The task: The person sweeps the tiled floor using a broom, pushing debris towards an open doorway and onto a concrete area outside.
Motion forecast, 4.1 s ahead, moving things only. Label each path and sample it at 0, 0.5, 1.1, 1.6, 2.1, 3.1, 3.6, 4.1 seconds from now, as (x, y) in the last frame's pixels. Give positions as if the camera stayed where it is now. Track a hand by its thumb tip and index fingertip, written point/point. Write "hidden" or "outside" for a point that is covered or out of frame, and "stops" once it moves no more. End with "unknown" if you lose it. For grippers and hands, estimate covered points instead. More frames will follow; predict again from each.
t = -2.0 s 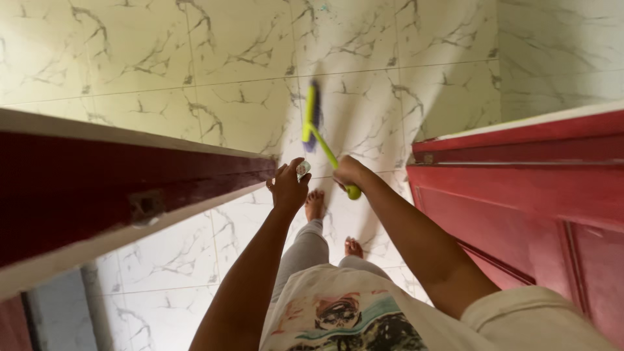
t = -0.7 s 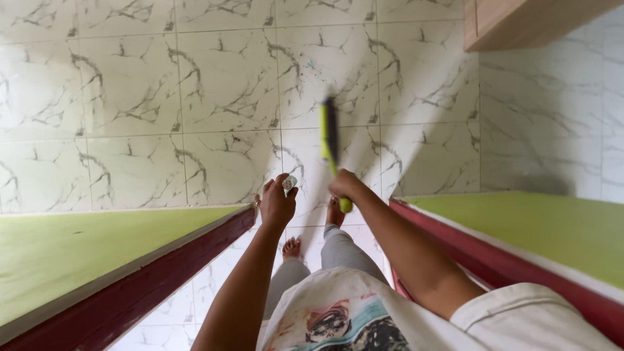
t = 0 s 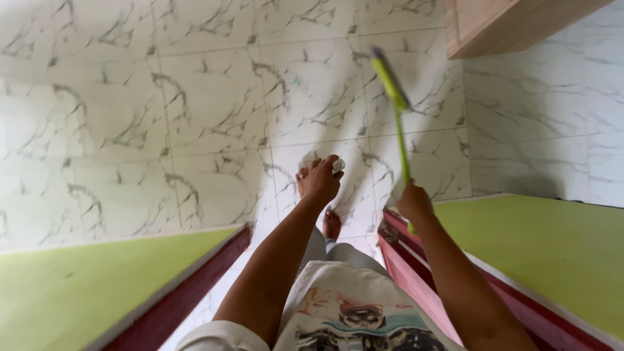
lime green broom: (399, 122) (374, 120) (271, 80) (433, 64) (404, 34) outside outside outside
small clear bottle with green label: (337, 166) (292, 132) (273, 111) (334, 66) (331, 38) outside outside outside
left hand: (339, 176)/(335, 161) (297, 139)/(291, 124) (279, 117)/(273, 105) (338, 74)/(333, 60) (336, 44)/(329, 33) outside outside outside
right hand: (405, 198)/(414, 178) (369, 149)/(377, 150) (318, 117)/(314, 110) (438, 107)/(438, 113) (404, 67)/(409, 66) outside/(461, 6) outside outside

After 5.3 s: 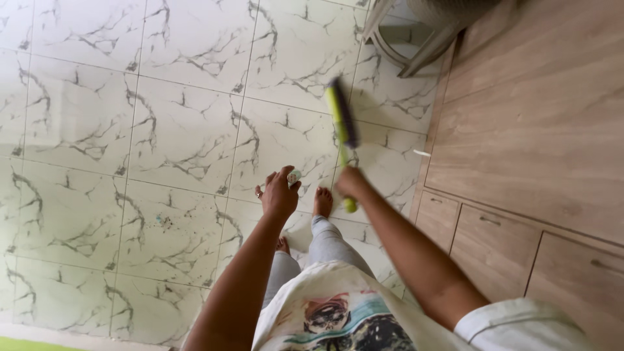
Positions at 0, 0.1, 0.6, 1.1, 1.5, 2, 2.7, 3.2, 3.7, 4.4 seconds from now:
lime green broom: (343, 144) (314, 145) (325, 122) (307, 101) (200, 109) (269, 39) outside outside outside outside
small clear bottle with green label: (293, 177) (293, 175) (278, 155) (206, 120) (155, 131) (222, 55) outside outside outside outside
left hand: (298, 184)/(292, 168) (299, 182)/(293, 166) (283, 162)/(276, 147) (216, 125)/(207, 111) (164, 131)/(146, 128) (219, 29)/(224, 41) outside outside outside outside
right hand: (335, 184)/(342, 177) (322, 191)/(329, 183) (351, 174)/(354, 163) (316, 134)/(322, 135) (232, 136)/(237, 134) (302, 72)/(306, 58) outside outside outside outside

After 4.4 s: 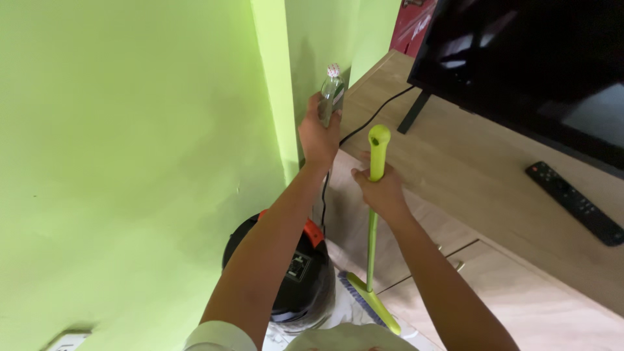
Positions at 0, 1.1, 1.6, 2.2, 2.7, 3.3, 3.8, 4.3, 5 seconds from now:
lime green broom: (372, 234) (362, 277) outside outside outside outside outside outside outside
small clear bottle with green label: (331, 98) (330, 111) (330, 111) hidden hidden hidden hidden hidden hidden
left hand: (337, 114)/(321, 94) (347, 208)/(355, 195) outside outside outside outside outside outside outside
right hand: (353, 172)/(362, 156) (356, 236)/(356, 223) outside outside outside outside outside outside outside

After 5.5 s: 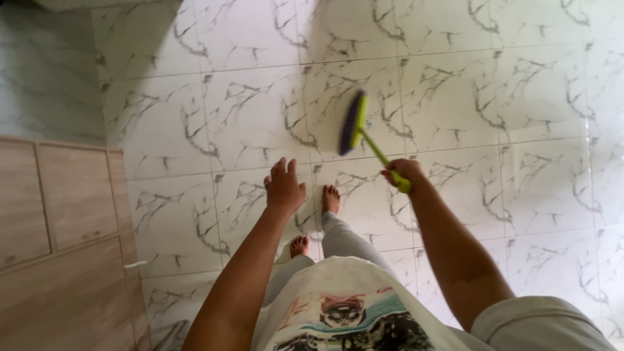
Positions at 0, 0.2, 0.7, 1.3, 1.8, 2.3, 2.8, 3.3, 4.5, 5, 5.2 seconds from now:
lime green broom: (371, 144) (412, 144) (312, 115) (316, 61) (396, 67) (291, 8) outside (486, 25) outside outside (484, 22)
left hand: (303, 185)/(291, 160) (323, 171)/(314, 145) (305, 149)/(294, 127) (264, 104)/(253, 85) (282, 83)/(275, 62) (281, 53)/(271, 35) (314, 16)/outside outside outside outside outside
right hand: (390, 164)/(389, 169) (419, 163)/(417, 167) (350, 138)/(345, 134) (338, 83)/(336, 91) (389, 83)/(389, 88) (317, 45)/(316, 42) (386, 16)/(381, 24) (481, 38)/(477, 46) outside (469, 13)/(464, 22) (465, 35)/(465, 45)

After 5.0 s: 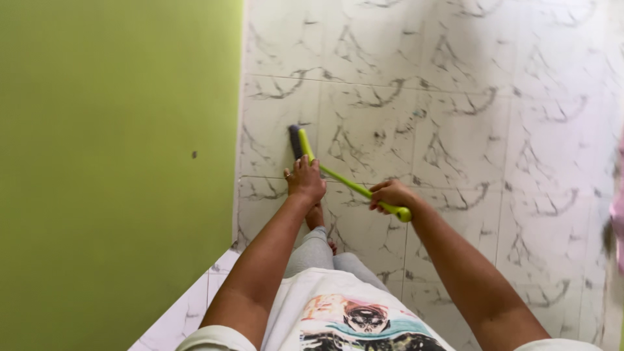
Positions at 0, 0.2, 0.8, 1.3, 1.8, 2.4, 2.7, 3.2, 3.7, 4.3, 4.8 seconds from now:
lime green broom: (336, 176) (374, 170) (438, 241) (387, 240) (409, 109) (456, 239) (445, 222) (494, 141) (516, 259) (537, 200) (583, 123)
left hand: (324, 181)/(314, 159) (336, 196)/(332, 168) (384, 233)/(394, 213) (364, 184)/(377, 171) (348, 120)/(359, 103) (405, 151)/(420, 139) (429, 145)/(441, 131) (458, 143)/(469, 129) (503, 190)/(520, 180) (538, 149)/(549, 135) (552, 141)/(561, 128)
right hand: (375, 197)/(370, 190) (395, 203)/(392, 190) (417, 293)/(421, 290) (360, 257)/(359, 261) (394, 136)/(390, 137) (419, 257)/(416, 258) (421, 230)/(420, 233) (478, 171)/(472, 173) (467, 267)/(473, 273) (506, 202)/(503, 207) (549, 178)/(550, 166)

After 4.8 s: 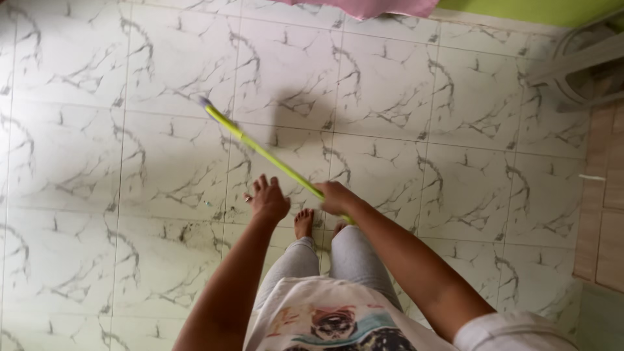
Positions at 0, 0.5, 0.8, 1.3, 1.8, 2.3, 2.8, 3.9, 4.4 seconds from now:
lime green broom: (268, 157) (431, 111) (441, 103) (313, 95) (364, 66) (420, 41) (258, 36) outside (117, 3)
left hand: (288, 201)/(273, 181) (350, 155)/(338, 132) (347, 140)/(329, 120) (325, 154)/(302, 141) (343, 110)/(325, 92) (314, 80)/(296, 61) (257, 76)/(236, 65) (193, 31)/(169, 42) (170, 16)/(148, 25)
right hand: (327, 205)/(314, 188) (426, 159)/(430, 152) (435, 123)/(437, 127) (331, 117)/(332, 114) (386, 103)/(386, 95) (423, 64)/(425, 67) (284, 59)/(286, 57) outside outside

